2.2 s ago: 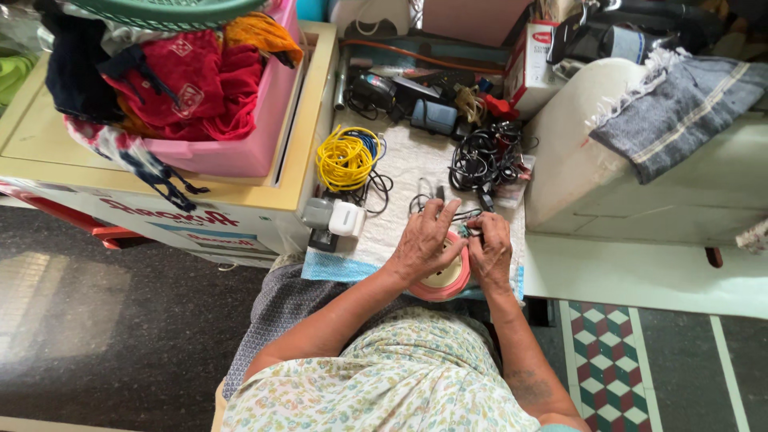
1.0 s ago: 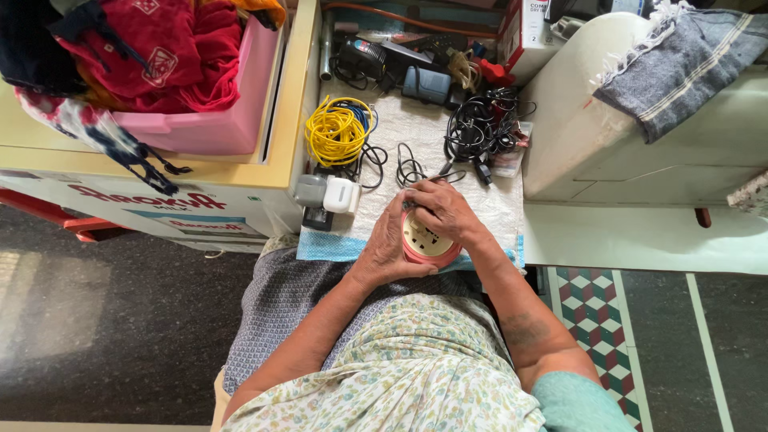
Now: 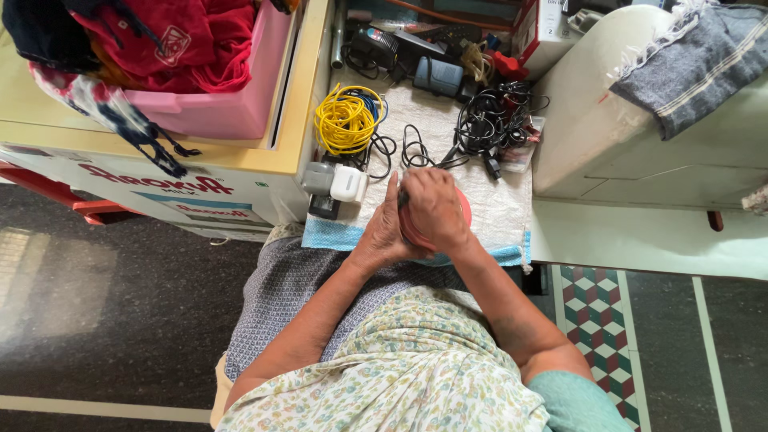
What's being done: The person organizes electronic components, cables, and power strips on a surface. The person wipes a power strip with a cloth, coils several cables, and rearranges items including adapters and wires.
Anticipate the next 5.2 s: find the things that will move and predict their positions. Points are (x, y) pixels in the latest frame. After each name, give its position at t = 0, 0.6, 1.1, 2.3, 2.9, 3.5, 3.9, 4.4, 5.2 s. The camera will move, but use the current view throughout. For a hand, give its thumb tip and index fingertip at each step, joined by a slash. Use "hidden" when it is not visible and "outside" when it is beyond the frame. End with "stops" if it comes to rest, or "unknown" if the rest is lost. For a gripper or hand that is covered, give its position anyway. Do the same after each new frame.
round pink power strip with black cord: (437, 217) (436, 214) (439, 205) (433, 198) (427, 202) (437, 196) stops
small grey-green cloth: (404, 196) (455, 211) (408, 205) (452, 215) (410, 170) (404, 203) (440, 177) (395, 201) (397, 202)
left hand: (431, 258)/(387, 172) (432, 260)/(407, 180) (431, 255)/(396, 172) (425, 244)/(399, 176) (394, 215)/(387, 176) (416, 232)/(393, 175) stops
right hand: (411, 191)/(406, 178) (464, 227)/(457, 221) (415, 227)/(408, 221) (456, 248)/(447, 219) (418, 181)/(408, 169) (420, 230)/(404, 209) (457, 184)/(446, 162) (412, 208)/(398, 190) (412, 202)/(400, 179)

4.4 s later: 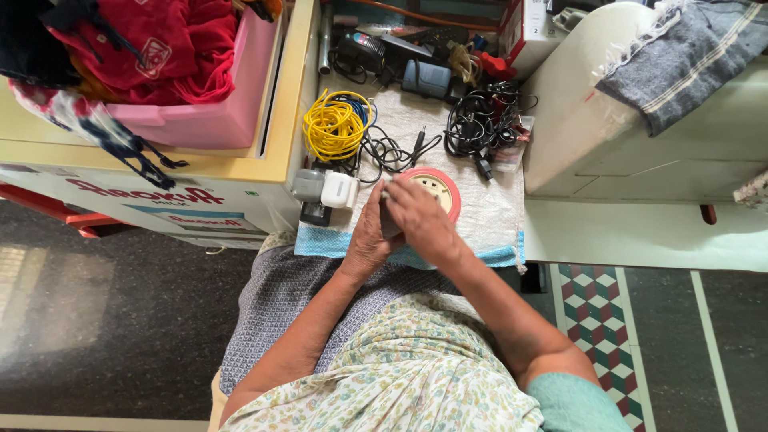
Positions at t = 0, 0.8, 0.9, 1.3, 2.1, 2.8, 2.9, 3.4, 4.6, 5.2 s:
small grey-green cloth: (388, 206) (389, 207) (396, 208) (419, 209) (391, 214) (427, 213) (394, 213) (445, 206) (415, 182) (391, 217)
right hand: (404, 213)/(391, 195) (404, 207)/(392, 185) (429, 187)/(419, 171) (428, 238)/(412, 213) (415, 238)/(396, 214) (436, 234)/(420, 213) (413, 231)/(394, 213) (457, 213)/(443, 197) (416, 183)/(410, 175) (406, 213)/(389, 196)

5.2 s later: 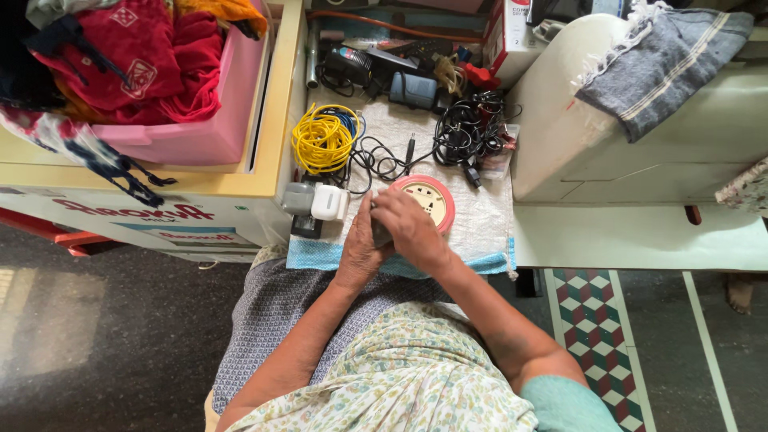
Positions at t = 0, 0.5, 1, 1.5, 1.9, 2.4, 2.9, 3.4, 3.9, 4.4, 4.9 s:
round pink power strip with black cord: (420, 208) (419, 205) (414, 205) (420, 204) (424, 211) (422, 223) (422, 227) (423, 225) (418, 193) (470, 198) (418, 204)
small grey-green cloth: (379, 224) (429, 211) (403, 217) (380, 222) (439, 203) (460, 194) (446, 197) (456, 196) (452, 217) (516, 191) (445, 178)
left hand: (403, 244)/(368, 190) (408, 243)/(369, 189) (406, 240)/(367, 191) (403, 241)/(369, 189) (412, 236)/(378, 189) (408, 230)/(395, 199) (416, 241)/(403, 205) (421, 241)/(414, 215) (401, 208)/(393, 193) (440, 263)/(440, 249) (418, 247)/(416, 217)
right hand: (394, 220)/(377, 205) (434, 226)/(425, 213) (432, 190)/(418, 176) (386, 212)/(375, 202) (445, 199)/(444, 174) (467, 192)/(463, 173) (449, 208)/(446, 192) (458, 202)/(450, 194) (466, 206)/(463, 191) (495, 196)/(509, 176) (437, 187)/(444, 167)

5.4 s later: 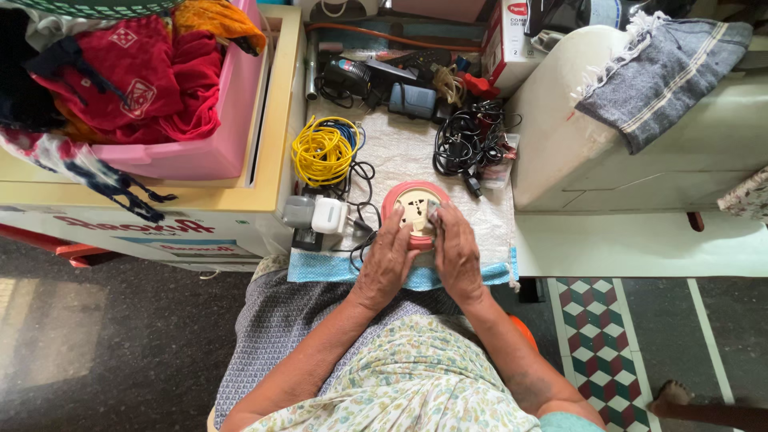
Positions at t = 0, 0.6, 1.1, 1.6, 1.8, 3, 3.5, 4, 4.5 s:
round pink power strip with black cord: (416, 214) (417, 207) (421, 210) (428, 198) (428, 181) (440, 130) (458, 215) (470, 206) (469, 211)
small grey-green cloth: (433, 212) (411, 218) (464, 200) (474, 213) (473, 214) (493, 200) (526, 213) (483, 205) (487, 200)
left hand: (413, 253)/(407, 221) (408, 247)/(394, 214) (407, 246)/(426, 223) (431, 241)/(424, 217) (440, 218)/(421, 200) (466, 160)/(415, 109) (459, 254)/(462, 200) (467, 237)/(462, 215) (421, 224)/(423, 173)
right hand: (437, 228)/(438, 209) (417, 239)/(411, 227) (470, 208)/(469, 198) (480, 206)/(476, 197) (478, 204)/(476, 195) (504, 193)/(499, 187) (553, 197)/(538, 197) (479, 201)/(483, 186) (496, 200)/(494, 191)

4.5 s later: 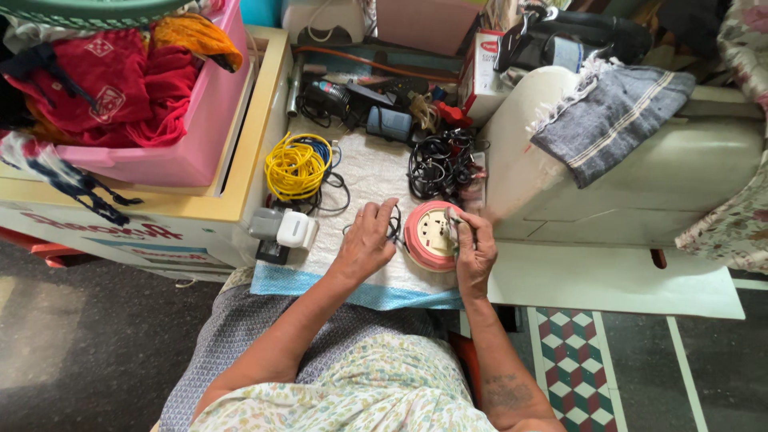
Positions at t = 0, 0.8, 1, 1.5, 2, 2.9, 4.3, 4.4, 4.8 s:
small grey-green cloth: (452, 226) (446, 214) (438, 218) (437, 225) (439, 225) hidden (387, 251) (397, 235) (411, 248)
coiled yellow cable: (295, 168) (295, 168) (295, 168) (292, 166) (310, 157) (378, 234) (372, 261) (378, 263) (379, 249)
left hand: (388, 245)/(393, 196) (442, 200)/(460, 187) (433, 194)/(452, 183) (338, 178)/(334, 155) (320, 182)/(307, 159) (352, 218)/(376, 236) (388, 267)/(378, 245) (387, 270)/(375, 247) (375, 250)/(358, 229)
right hand: (461, 226)/(459, 217) (443, 230)/(447, 219) (423, 238)/(426, 224) (432, 234)/(438, 222) (432, 235)/(437, 223) (363, 250)/(358, 234) (381, 256)/(385, 238) (408, 233)/(399, 225) (435, 237)/(413, 226)

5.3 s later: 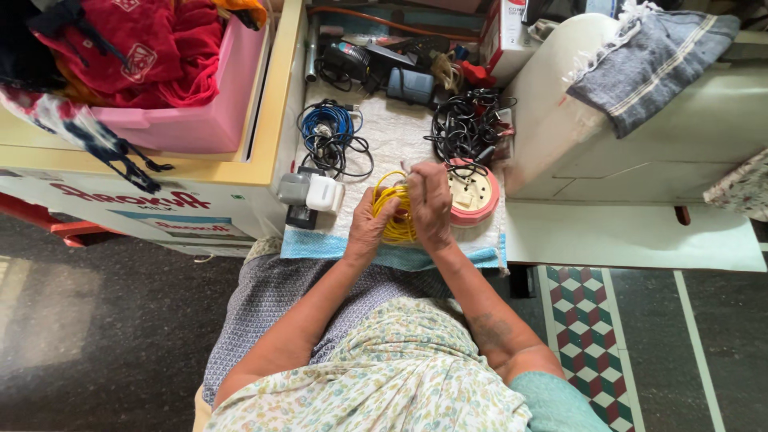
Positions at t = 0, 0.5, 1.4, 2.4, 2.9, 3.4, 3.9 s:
small grey-green cloth: (409, 175) (417, 195) (429, 228) hidden hidden (423, 225) (422, 223)
coiled yellow cable: (395, 210) (401, 205) (403, 208) (482, 162) stops
left hand: (397, 202)/(395, 194) (390, 191)/(387, 195) (388, 195)/(388, 196) (494, 203)/(497, 170) (446, 197)/(452, 171) (326, 140)/(318, 135) (350, 158)/(328, 131)
right hand: (412, 173)/(414, 168) (403, 239)/(390, 221) (443, 238)/(432, 223) (428, 242)/(434, 223) (429, 237)/(428, 225) (431, 237)/(426, 221) (431, 235)/(426, 219)

